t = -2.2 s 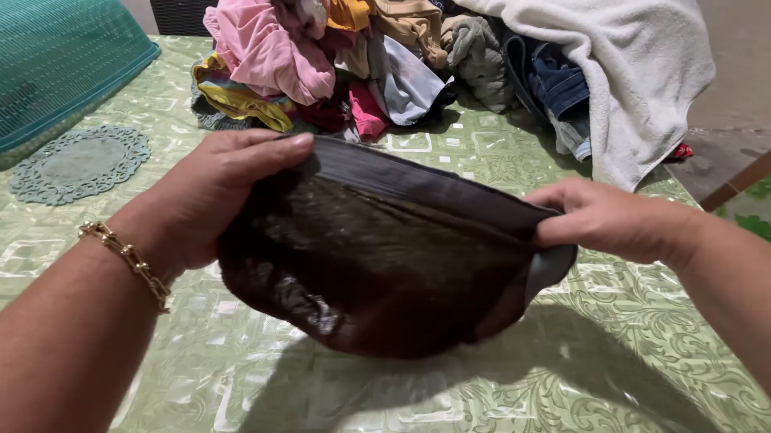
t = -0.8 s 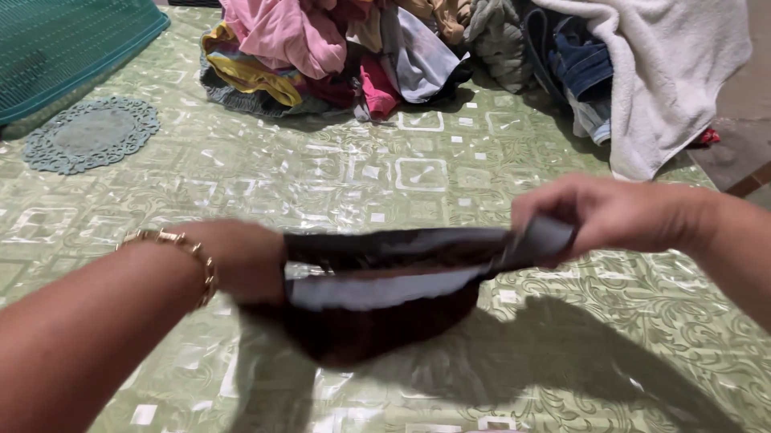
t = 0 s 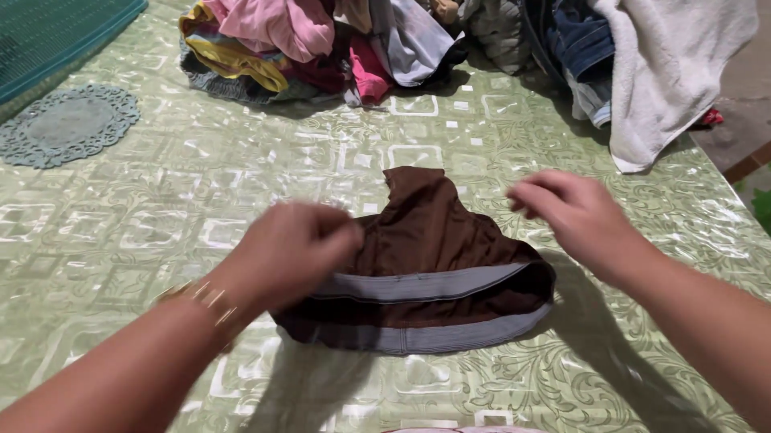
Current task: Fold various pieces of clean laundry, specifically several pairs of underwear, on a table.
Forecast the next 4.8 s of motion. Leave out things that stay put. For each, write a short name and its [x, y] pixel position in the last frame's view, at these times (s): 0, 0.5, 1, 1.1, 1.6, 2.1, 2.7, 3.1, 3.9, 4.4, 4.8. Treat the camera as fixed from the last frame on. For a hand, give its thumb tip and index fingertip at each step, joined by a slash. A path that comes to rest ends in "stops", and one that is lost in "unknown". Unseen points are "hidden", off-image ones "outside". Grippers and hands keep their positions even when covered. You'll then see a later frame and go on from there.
brown underwear with gray waistband: [419, 271] [419, 279] [428, 237] [425, 235] [428, 233] [441, 242] [449, 240] [447, 239] [435, 252] [436, 248] [438, 244]
left hand: [354, 238]/[354, 243] [398, 239]/[384, 217] [402, 217]/[409, 205] [361, 211]/[380, 178] [394, 266]/[393, 230] [312, 234]/[305, 216] [336, 265]/[361, 236] [333, 271]/[361, 237] [408, 333]/[417, 287] [391, 272]/[408, 257] [425, 297]/[437, 282]
right hand: [519, 191]/[509, 197] [422, 193]/[425, 208] [447, 175]/[435, 156] [459, 178]/[459, 151] [551, 266]/[547, 256] [611, 223]/[587, 230] [566, 207]/[568, 200] [537, 244]/[537, 250] [508, 301]/[502, 259] [476, 276]/[468, 248] [473, 297]/[467, 271]

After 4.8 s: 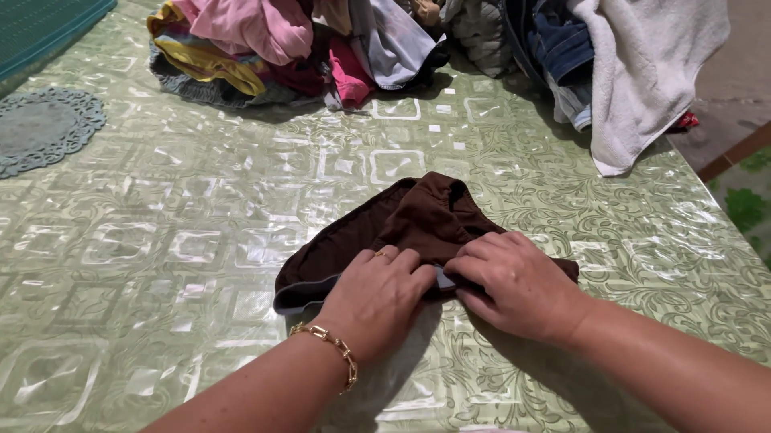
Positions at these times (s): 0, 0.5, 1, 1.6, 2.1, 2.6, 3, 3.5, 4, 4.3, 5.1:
brown underwear with gray waistband: [424, 243] [423, 251] [419, 246] [424, 246] [435, 234] [443, 239] [431, 247] [430, 237] [430, 232] [433, 248] [438, 283]
left hand: [410, 297]/[423, 282] [424, 299]/[446, 290] [424, 301]/[451, 291] [430, 304]/[455, 300] [438, 266]/[434, 245] [435, 266]/[433, 255] [353, 263]/[352, 254] [407, 261]/[415, 245] [415, 277]/[407, 259] [407, 255]/[407, 250] [404, 238]/[410, 244]
right hand: [459, 296]/[453, 270] [435, 192]/[445, 215] [434, 173]/[463, 170] [402, 163]/[403, 168] [468, 282]/[471, 248] [471, 260]/[467, 249] [458, 295]/[452, 256] [448, 246]/[448, 234] [446, 282]/[448, 237] [462, 253]/[453, 238] [412, 257]/[451, 241]

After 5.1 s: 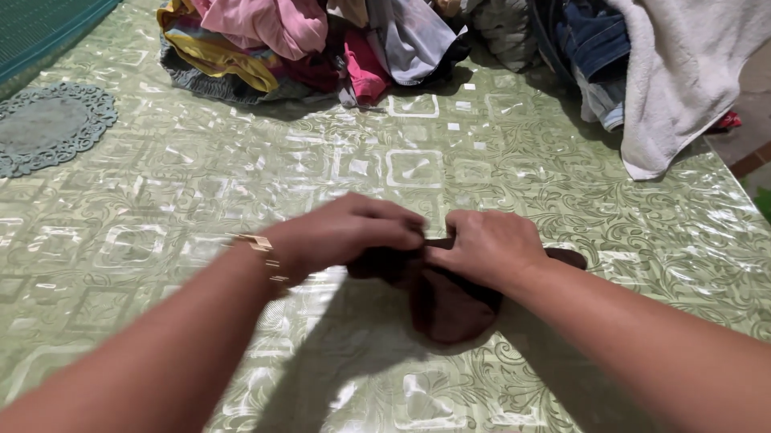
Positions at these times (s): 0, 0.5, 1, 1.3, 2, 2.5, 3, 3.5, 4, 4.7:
brown underwear with gray waistband: [446, 286] [467, 278] [467, 268] [453, 276] [447, 260] [436, 228] [410, 227] [408, 239] [417, 248] [474, 223]
left hand: [410, 241]/[417, 247] [442, 252]/[438, 231] [459, 250]/[429, 240] [453, 247]/[430, 232] [433, 245]/[431, 232] [416, 214]/[400, 201] [401, 245]/[375, 216] [398, 249]/[386, 222] [393, 246]/[393, 220] [434, 203]/[433, 201]
right hand: [419, 259]/[459, 242] [461, 240]/[459, 227] [533, 229]/[527, 220] [444, 225]/[438, 227] [450, 179]/[427, 208] [433, 277]/[428, 254] [422, 238]/[422, 231] [410, 269]/[408, 231] [419, 276]/[433, 258] [487, 178]/[465, 191]

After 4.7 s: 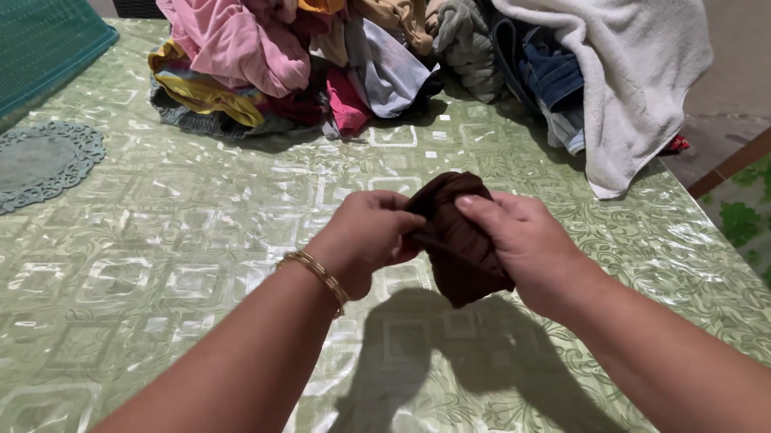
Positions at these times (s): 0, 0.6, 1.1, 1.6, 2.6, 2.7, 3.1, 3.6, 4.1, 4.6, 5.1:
brown underwear with gray waistband: [458, 238] [453, 208] [447, 223] [443, 212] [438, 212] [450, 210] [458, 225] [425, 210] [453, 234] [409, 225] [424, 230]
left hand: [421, 221]/[420, 220] [441, 254]/[425, 247] [404, 207]/[422, 214] [427, 224]/[459, 243] [432, 199]/[422, 186] [458, 210]/[438, 193] [407, 227]/[416, 223] [398, 175]/[411, 173] [430, 240]/[422, 220] [357, 182]/[387, 181] [372, 214]/[378, 217]
right hand: [467, 197]/[449, 210] [474, 180]/[455, 194] [474, 204]/[441, 202] [478, 206]/[469, 198] [447, 215]/[437, 221] [465, 215]/[445, 220] [496, 179]/[475, 181] [452, 207]/[446, 209] [494, 189]/[477, 204] [435, 237]/[441, 202] [474, 203]/[441, 197]

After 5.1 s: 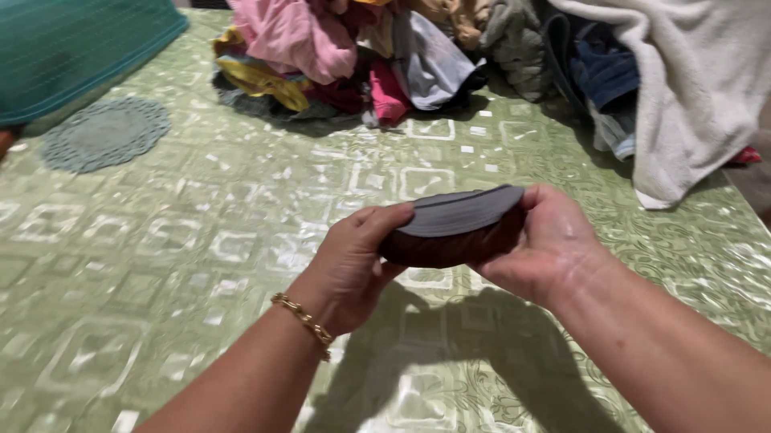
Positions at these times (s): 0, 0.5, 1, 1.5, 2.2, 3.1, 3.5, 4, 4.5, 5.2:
brown underwear with gray waistband: [453, 226] [366, 267] [116, 227] [19, 243] [7, 276] stops
maroon underwear with dark waistband: [343, 96] [343, 96] [343, 96] [343, 96] [343, 96] [339, 104] [350, 169] [390, 279] [410, 252] [387, 261]
left hand: [404, 204]/[410, 208] [333, 262]/[333, 256] [27, 240]/[37, 232] outside [273, 142]/[279, 111] [315, 135]/[313, 108] [331, 198]/[351, 156] [373, 293]/[373, 275] [319, 273]/[314, 254] [401, 195]/[403, 211]
right hand: [509, 200]/[475, 193] [370, 230]/[360, 212] [83, 220]/[131, 197] outside [277, 134]/[273, 128] [340, 110]/[340, 110] [382, 216]/[375, 224] [452, 292]/[477, 315] [533, 241]/[523, 243] [486, 209]/[488, 178]

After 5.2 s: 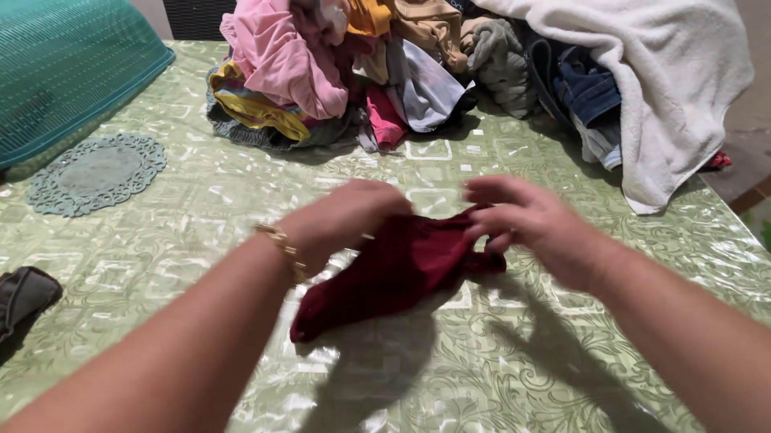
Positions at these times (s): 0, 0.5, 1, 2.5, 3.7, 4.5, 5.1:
maroon underwear with dark waistband: [392, 267] [419, 245] [405, 258] [414, 232] [426, 215] [430, 310] [457, 315]
left hand: [403, 204]/[405, 219] [335, 165]/[333, 189] [358, 178]/[357, 186] [280, 155]/[291, 167] [253, 107]/[263, 129] [397, 231]/[389, 252] [409, 311]/[429, 283]
right hand: [482, 214]/[482, 185] [557, 189]/[562, 192] [521, 218]/[505, 204] [578, 169]/[587, 182] [630, 156]/[617, 145] [480, 207]/[483, 255] [442, 287]/[419, 290]

